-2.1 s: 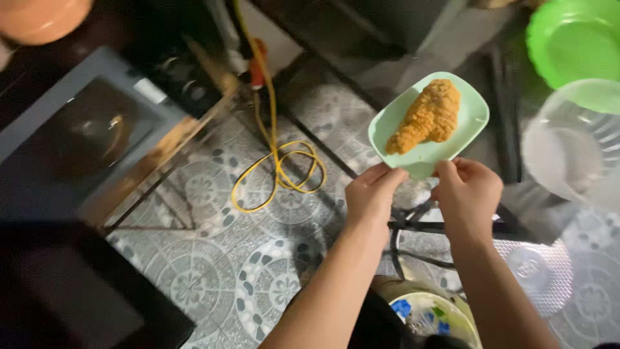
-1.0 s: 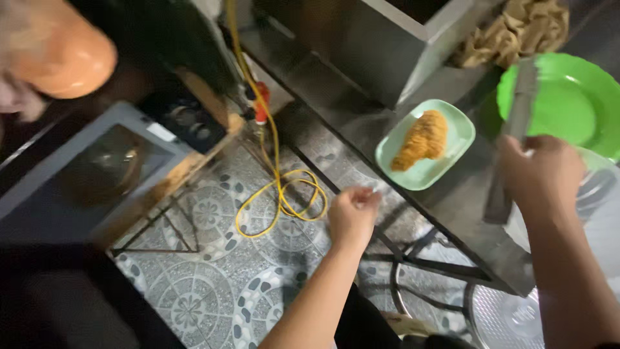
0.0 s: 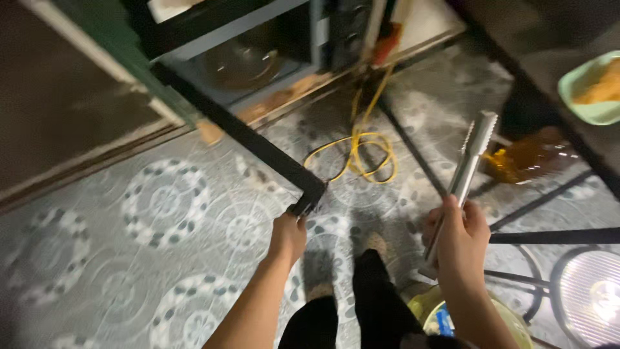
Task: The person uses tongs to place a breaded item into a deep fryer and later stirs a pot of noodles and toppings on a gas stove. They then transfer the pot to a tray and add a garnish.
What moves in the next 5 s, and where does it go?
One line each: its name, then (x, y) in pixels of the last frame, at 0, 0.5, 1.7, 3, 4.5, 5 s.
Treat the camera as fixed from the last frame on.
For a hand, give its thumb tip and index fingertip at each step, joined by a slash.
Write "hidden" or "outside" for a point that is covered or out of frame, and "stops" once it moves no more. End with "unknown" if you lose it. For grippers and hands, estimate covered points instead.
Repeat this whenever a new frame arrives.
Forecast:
breaded chicken piece: (603, 84) (603, 84) outside outside hidden hidden
metal tongs: (462, 186) (476, 75) (589, 166) (615, 169) outside outside
black microwave door: (242, 136) (245, 85) (279, 47) stops
left hand: (303, 214)/(302, 209) (337, 92)/(331, 105) (409, 156)/(404, 159) (472, 171)/(465, 174) outside outside
right hand: (450, 197)/(441, 207) (457, 102)/(456, 107) (567, 169)/(561, 188) (593, 178)/(573, 192) outside outside

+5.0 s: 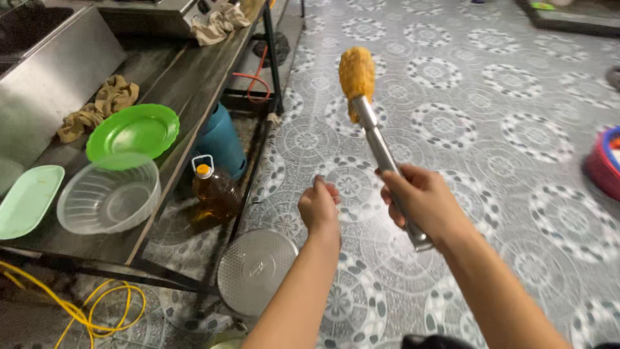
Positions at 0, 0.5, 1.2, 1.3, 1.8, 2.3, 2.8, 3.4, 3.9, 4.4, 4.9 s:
breaded chicken piece: (356, 78) outside outside outside outside outside outside outside (5, 26) (5, 26) (3, 37)
metal tongs: (389, 170) (306, 13) outside outside outside outside outside (27, 24) (27, 6) (37, 29) (28, 30)
left hand: (319, 178)/(334, 191) (216, 74)/(232, 81) outside outside/(9, 3) outside outside (27, 25)/(35, 25) (38, 26)/(51, 32) (40, 28)/(53, 34) (46, 28)/(59, 32) (47, 25)/(57, 29)
right hand: (384, 174)/(378, 183) (305, 14)/(304, 27) outside outside outside outside (27, 0)/(41, 5) (33, 33)/(44, 20) (29, 13)/(43, 5) (37, 17)/(39, 16) (33, 22)/(29, 22)

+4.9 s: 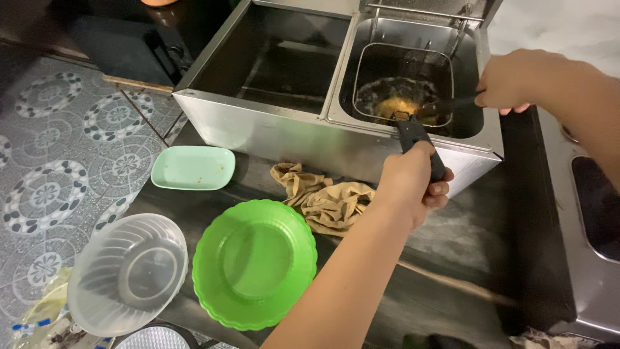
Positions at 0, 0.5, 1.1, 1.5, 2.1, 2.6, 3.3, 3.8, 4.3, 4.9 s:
breaded chicken piece: (397, 107) (391, 105) (406, 102) (402, 99) (418, 104) (418, 104) (394, 103) stops
metal tongs: (467, 101) (457, 98) (459, 101) (444, 106) (456, 96) (461, 95) (450, 87) (476, 79) (491, 86) (485, 88)
wire fryer basket with black handle: (403, 85) (404, 86) (405, 85) (406, 84) (406, 84) (404, 85) (405, 83) (408, 84) (415, 87) (417, 87)
left hand: (430, 150)/(430, 162) (433, 151)/(434, 164) (432, 150)/(434, 165) (426, 150)/(430, 168) (429, 150)/(433, 168) (432, 153)/(439, 168) (434, 152)/(440, 167) (432, 149)/(438, 168) stops
right hand: (480, 104)/(485, 96) (475, 104)/(475, 89) (472, 107)/(484, 104) (460, 106)/(474, 111) (494, 92)/(490, 90) (485, 89)/(496, 91) (456, 86)/(481, 96) (492, 85)/(498, 99) (501, 85)/(523, 102) (502, 91)/(508, 88)

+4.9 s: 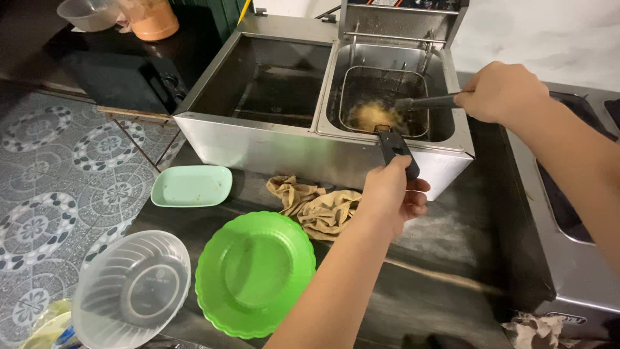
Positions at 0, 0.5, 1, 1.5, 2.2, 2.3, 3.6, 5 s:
metal tongs: (448, 101) (440, 104) (426, 102) (406, 107) (444, 145) (461, 159) hidden (454, 111)
left hand: (405, 160)/(410, 174) (401, 156)/(409, 174) (395, 154)/(406, 176) (397, 158)/(408, 179) (358, 199)/(386, 211) (368, 211)/(398, 224) outside (394, 156)/(408, 179)
right hand: (461, 102)/(467, 99) (452, 106)/(457, 101) (436, 104)/(439, 96) (418, 107)/(418, 96) (474, 164)/(457, 179) (494, 184)/(474, 197) unknown

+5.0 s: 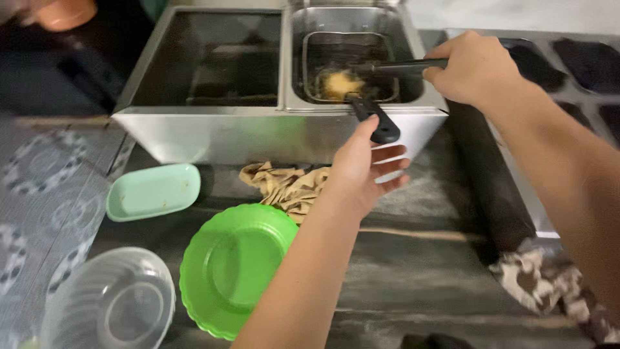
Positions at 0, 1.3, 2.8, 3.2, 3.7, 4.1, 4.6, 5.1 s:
metal tongs: (421, 66) (377, 70) (390, 67) (390, 76) (369, 62) (386, 70) (389, 56) (410, 87)
left hand: (373, 119)/(389, 139) (363, 123)/(378, 135) (365, 124)/(380, 137) (365, 123)/(381, 135) (365, 121)/(379, 133) (363, 121)/(379, 133) stops
right hand: (428, 77)/(428, 63) (388, 76)/(384, 62) (406, 67)/(403, 56) (401, 78)/(402, 67) (383, 65)/(378, 52) (402, 72)/(396, 60) (402, 57)/(404, 46) (427, 108)/(431, 88)

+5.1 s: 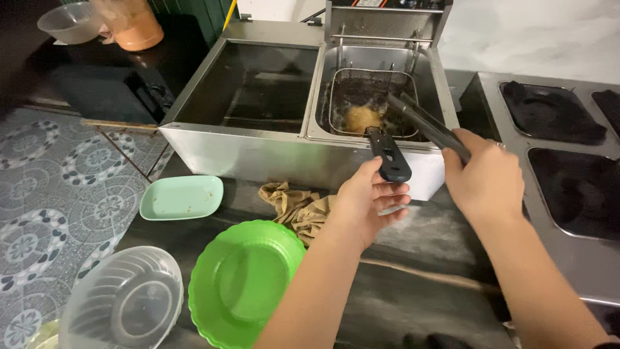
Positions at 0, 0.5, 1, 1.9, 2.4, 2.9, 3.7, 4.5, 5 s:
mint green rectangular plate: (181, 198) (181, 198) (181, 198) (202, 198) (201, 193) (336, 264) (387, 299) (387, 299) hidden
metal tongs: (434, 131) (437, 147) (283, 230) (245, 146) (244, 139) (343, 242) (433, 287) hidden hidden
left hand: (377, 159)/(398, 178) (353, 188)/(367, 203) (166, 256)/(189, 259) (222, 213)/(224, 210) (221, 211)/(224, 211) (354, 294)/(353, 298) (398, 332)/(394, 334) outside outside
right hand: (449, 154)/(456, 134) (453, 175)/(465, 157) (312, 285)/(322, 252) (265, 183)/(261, 180) (267, 181)/(268, 171) (378, 295)/(372, 264) (455, 327)/(460, 304) outside outside

